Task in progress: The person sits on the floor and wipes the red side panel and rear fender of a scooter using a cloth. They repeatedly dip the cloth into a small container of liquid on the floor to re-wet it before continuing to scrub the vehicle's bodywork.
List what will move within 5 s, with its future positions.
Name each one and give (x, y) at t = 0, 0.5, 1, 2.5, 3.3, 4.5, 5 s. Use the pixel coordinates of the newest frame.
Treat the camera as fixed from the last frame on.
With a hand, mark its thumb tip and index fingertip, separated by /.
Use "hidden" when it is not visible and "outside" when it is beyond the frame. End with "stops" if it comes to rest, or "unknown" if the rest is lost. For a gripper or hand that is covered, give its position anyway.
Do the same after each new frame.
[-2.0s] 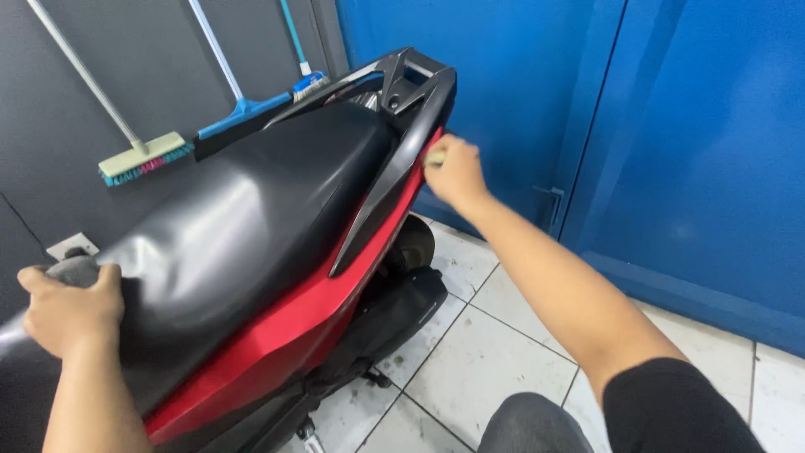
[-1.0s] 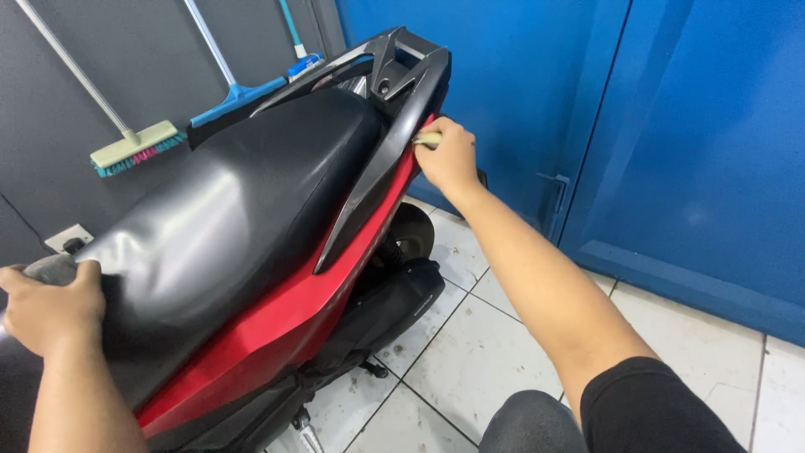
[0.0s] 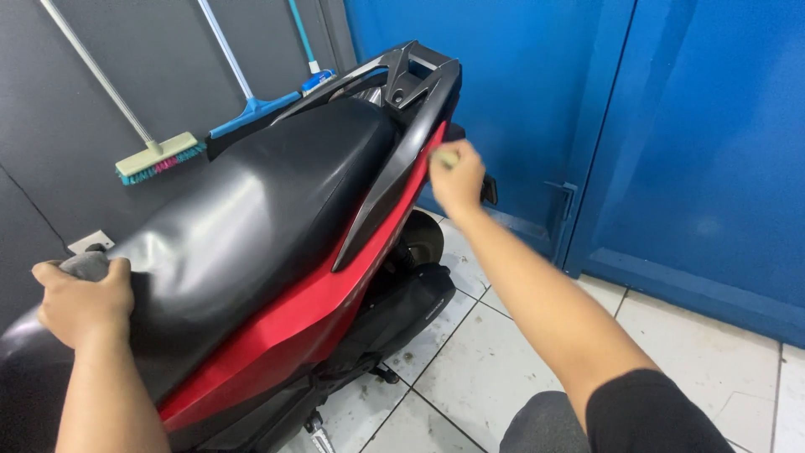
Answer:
small dirty yellowish sponge: (448, 159) (444, 175) (441, 182) (427, 205) (422, 209) (416, 230) (408, 245)
right hand: (437, 157)/(437, 154) (438, 164)/(438, 164) (435, 168)/(437, 168) (420, 193)/(420, 194) (413, 198)/(417, 200) (417, 218)/(415, 217) (406, 233)/(405, 233)

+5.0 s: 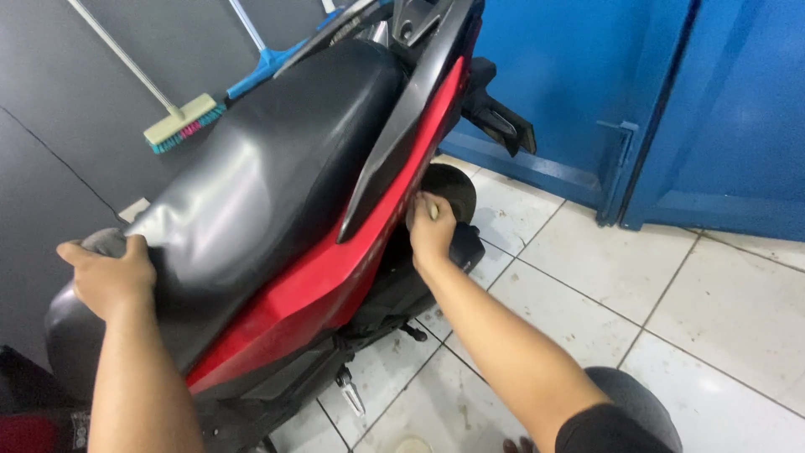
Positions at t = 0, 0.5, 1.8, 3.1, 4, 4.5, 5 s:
gray cloth: (104, 243) (105, 240) (95, 259) (101, 255) stops
small dirty yellowish sponge: (424, 209) (421, 211) (418, 223) (406, 243) (403, 248) (401, 253) (397, 254)
right hand: (421, 196)/(421, 195) (419, 195)/(420, 194) (419, 204)/(419, 203) (404, 226)/(405, 227) (403, 230)/(402, 233) (400, 236)/(399, 239) (398, 237)/(399, 235)

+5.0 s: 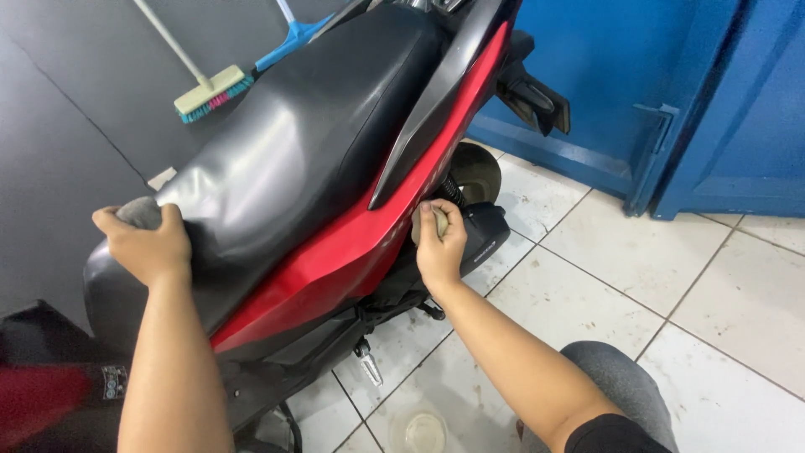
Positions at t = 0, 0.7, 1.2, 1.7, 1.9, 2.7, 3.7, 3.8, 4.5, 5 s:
gray cloth: (141, 214) (135, 224) (296, 328) (405, 431) outside outside (366, 421) (358, 411) (263, 375) (230, 342)
small dirty yellowish sponge: (429, 221) (418, 247) (413, 285) (418, 388) (418, 406) (428, 444) stops
left hand: (160, 207)/(126, 212) (156, 217)/(126, 223) (317, 308)/(302, 310) (409, 398)/(405, 402) (408, 421)/(413, 430) outside (357, 425)/(350, 421) (349, 414)/(340, 409) (264, 370)/(248, 368) (239, 344)/(214, 343)
right hand: (428, 207)/(429, 206) (415, 233)/(417, 231) (410, 266)/(417, 265) (423, 376)/(421, 368) (421, 394)/(421, 384) (430, 436)/(431, 428) (373, 419)/(376, 402) (367, 408)/(367, 391) (276, 380)/(274, 358) (314, 405)/(306, 389)

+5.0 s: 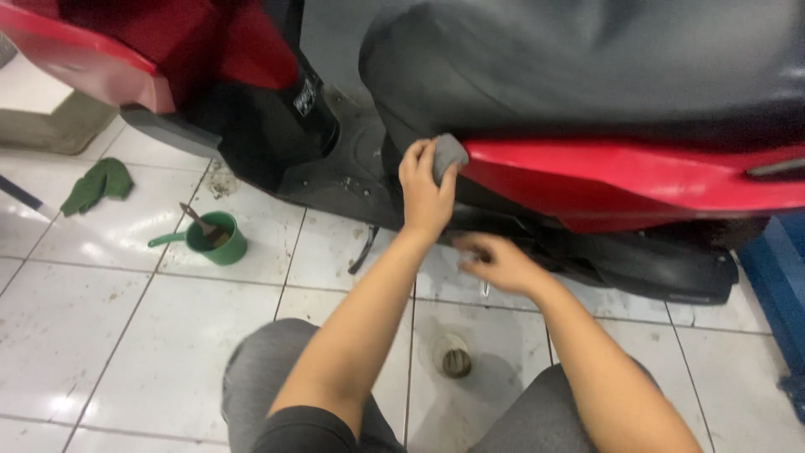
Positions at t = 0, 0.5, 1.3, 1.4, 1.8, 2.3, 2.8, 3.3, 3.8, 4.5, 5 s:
gray cloth: (448, 155) (441, 153) (425, 148) (438, 149) (435, 151) (458, 166) (451, 159) (436, 148) (471, 146) (508, 151) (495, 155)
left hand: (454, 164)/(434, 143) (443, 163)/(431, 147) (428, 154)/(420, 148) (442, 156)/(433, 153) (436, 161)/(431, 150) (459, 179)/(450, 169) (451, 170)/(442, 159) (433, 155)/(428, 137) (471, 155)/(468, 136) (500, 168)/(502, 143) (484, 167)/(490, 148)
right hand: (459, 264)/(454, 245) (481, 289)/(490, 275) (495, 289)/(506, 275) (500, 285)/(514, 272) (574, 273)/(577, 261) (605, 278)/(611, 271) (615, 285)/(612, 279) (599, 287)/(596, 282) (597, 285)/(593, 281) stops

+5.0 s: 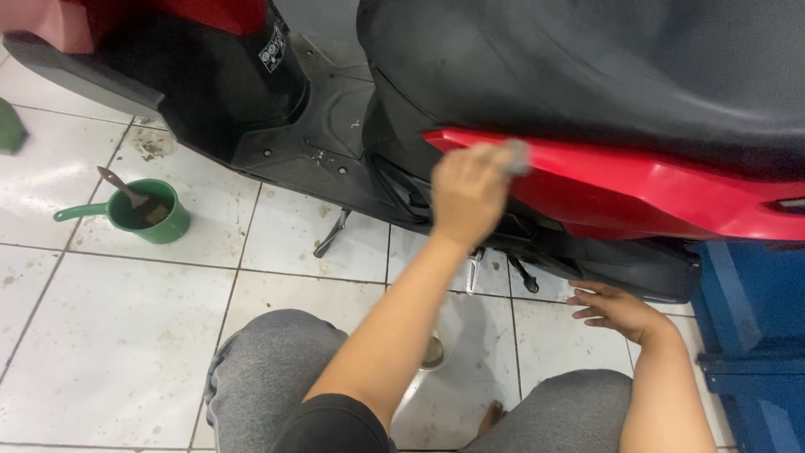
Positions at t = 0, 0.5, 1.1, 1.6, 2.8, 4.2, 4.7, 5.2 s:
gray cloth: (513, 157) (470, 165) (514, 179) (505, 177) (462, 163) (523, 187) (539, 191) (570, 205)
left hand: (498, 170)/(511, 150) (470, 176)/(466, 164) (510, 192)/(514, 186) (503, 189)/(504, 177) (457, 169)/(451, 166) (435, 163)/(435, 169) (440, 167)/(410, 154) (441, 172)/(411, 160)
right hand: (578, 293)/(569, 285) (572, 292)/(564, 283) (583, 297)/(574, 288) (582, 295)/(573, 287) (570, 288)/(562, 280) (530, 198)/(521, 186) (543, 199)/(537, 189) (573, 209)/(570, 204)

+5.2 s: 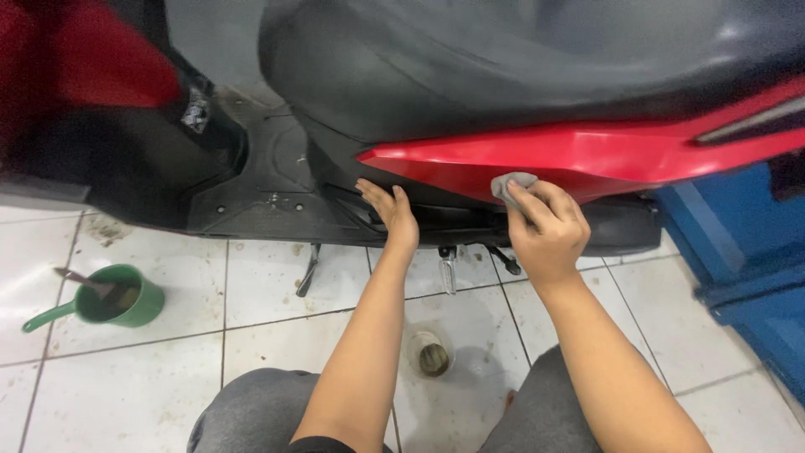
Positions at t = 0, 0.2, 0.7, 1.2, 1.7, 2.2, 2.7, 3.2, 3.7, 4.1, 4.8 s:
gray cloth: (511, 187) (459, 177) (518, 181) (572, 186) (593, 184) (538, 187) (493, 192) (493, 199) (510, 207) (539, 206) (594, 200)
left hand: (391, 184)/(360, 180) (391, 185)/(359, 179) (376, 243)/(359, 235) (360, 271)/(346, 286) (363, 262)/(346, 274) (368, 268)/(347, 271) (371, 271)/(352, 278) (367, 269)/(344, 281) (383, 274)/(356, 282) (391, 273)/(366, 276) (380, 260)/(355, 277)
right hand: (515, 190)/(509, 187) (467, 181)/(455, 176) (527, 188)/(517, 183) (575, 194)/(571, 184) (588, 191)/(595, 180) (537, 194)/(537, 187) (497, 194)/(486, 191) (498, 207)/(488, 204) (520, 211)/(506, 208) (552, 207)/(538, 206) (584, 202)/(605, 201)

